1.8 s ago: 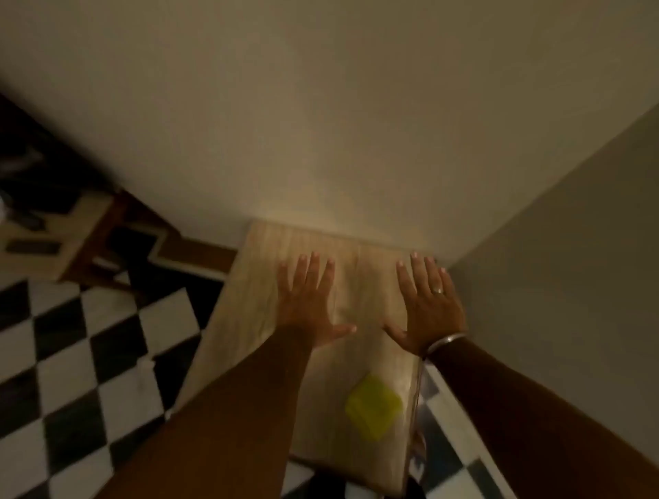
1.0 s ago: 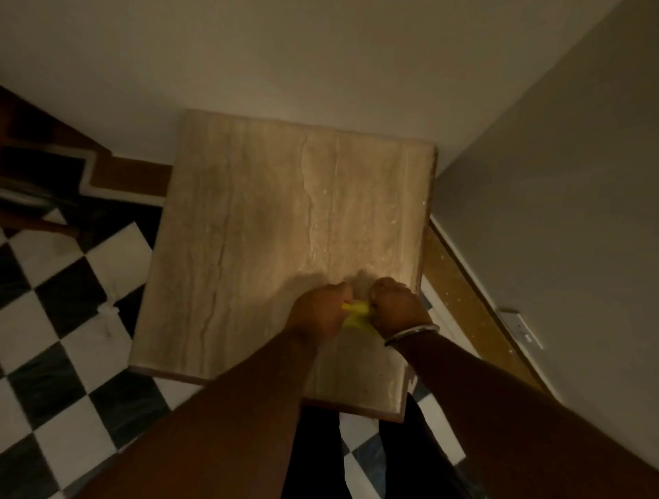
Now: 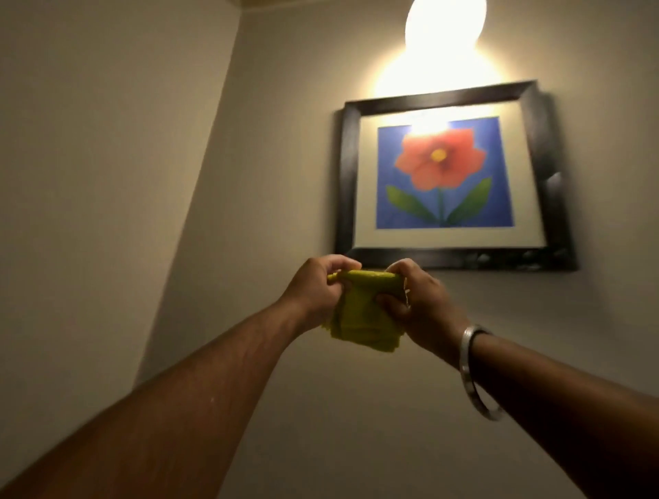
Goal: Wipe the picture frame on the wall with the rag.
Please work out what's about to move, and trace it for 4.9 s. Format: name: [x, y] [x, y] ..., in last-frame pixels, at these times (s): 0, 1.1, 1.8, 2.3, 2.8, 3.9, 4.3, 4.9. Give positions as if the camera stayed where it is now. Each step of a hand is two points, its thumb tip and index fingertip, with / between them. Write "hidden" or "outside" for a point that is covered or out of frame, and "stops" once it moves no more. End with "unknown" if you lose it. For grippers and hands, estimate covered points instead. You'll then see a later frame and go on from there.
yellow rag: [366, 309] [440, 254] [427, 264] [437, 261] [498, 262] [514, 265] [515, 179] [537, 247]
left hand: [343, 282]/[359, 268] [390, 245]/[380, 205] [389, 245]/[380, 207] [389, 245]/[381, 208] [388, 246]/[381, 208] [405, 257]/[385, 210] [407, 260]/[387, 210] [497, 260]/[483, 210]
right hand: [381, 296]/[386, 280] [426, 257]/[439, 232] [427, 277]/[426, 245] [444, 275]/[446, 244] [492, 273]/[493, 251] [518, 282]/[519, 243] [524, 197]/[532, 163] [537, 237]/[542, 198]

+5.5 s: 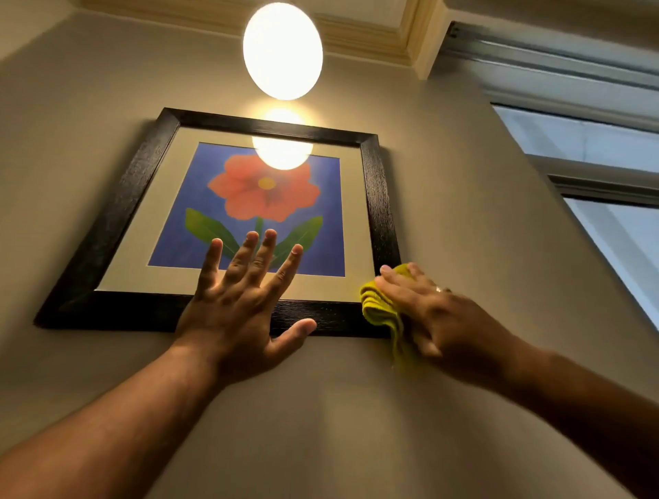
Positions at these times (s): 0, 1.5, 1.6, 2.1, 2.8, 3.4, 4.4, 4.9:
yellow rag: [386, 303] [371, 196] [371, 245] [349, 165] [352, 176] [373, 310] [357, 198] [367, 329]
left hand: [311, 318]/[295, 244] [311, 318]/[297, 249] [308, 318]/[294, 249] [308, 317]/[296, 245] [309, 318]/[296, 252] [185, 303]/[189, 246] [122, 308]/[136, 254] [134, 305]/[137, 249]
right hand: [402, 310]/[373, 259] [379, 192]/[379, 183] [377, 254]/[374, 230] [347, 163]/[360, 140] [359, 179]/[364, 162] [385, 322]/[392, 277] [358, 194]/[368, 167] [367, 317]/[370, 277]

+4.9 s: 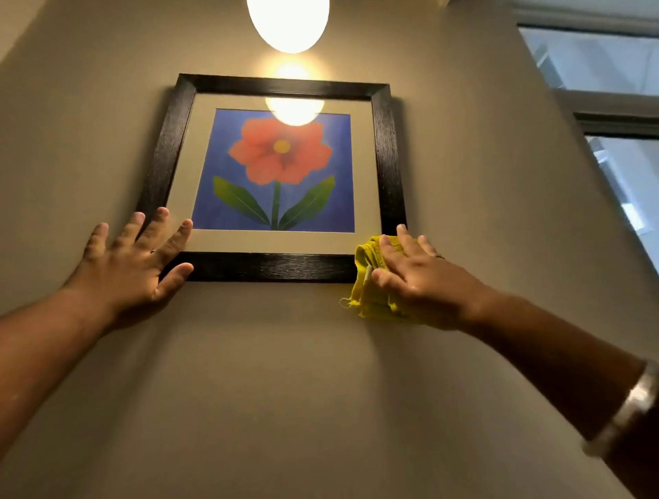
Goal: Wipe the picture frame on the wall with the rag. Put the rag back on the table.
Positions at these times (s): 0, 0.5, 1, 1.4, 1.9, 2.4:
yellow rag: [376, 278] [373, 284] [60, 405] hidden hidden hidden
left hand: [186, 263]/[180, 217] [184, 260]/[204, 189] outside unknown
right hand: [375, 268]/[379, 233] [389, 282]/[396, 248] [117, 375]/[128, 337] unknown

